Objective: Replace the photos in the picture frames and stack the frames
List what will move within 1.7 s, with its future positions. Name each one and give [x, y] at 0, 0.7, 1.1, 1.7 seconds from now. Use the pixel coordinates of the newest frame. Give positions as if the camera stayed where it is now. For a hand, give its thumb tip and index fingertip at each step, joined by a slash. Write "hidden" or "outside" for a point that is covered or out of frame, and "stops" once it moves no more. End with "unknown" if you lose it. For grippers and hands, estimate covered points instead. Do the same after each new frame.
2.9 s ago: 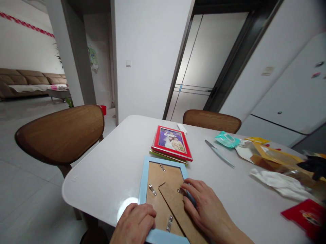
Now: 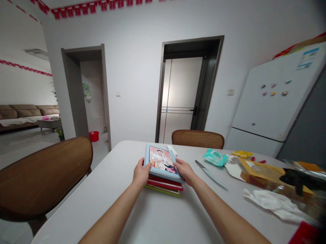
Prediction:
light blue picture frame: [162, 162] [162, 166] [162, 165] [152, 160]
red picture frame: [165, 181] [165, 186] [163, 185] [151, 178]
yellow-green picture frame: [163, 190] [164, 190] [164, 191] [152, 183]
left hand: [148, 160]/[147, 158] [154, 178]/[147, 165] [152, 185]/[147, 164] [142, 180]/[137, 162]
right hand: [173, 158]/[172, 159] [177, 174]/[180, 168] [177, 174]/[180, 167] [167, 169]/[169, 165]

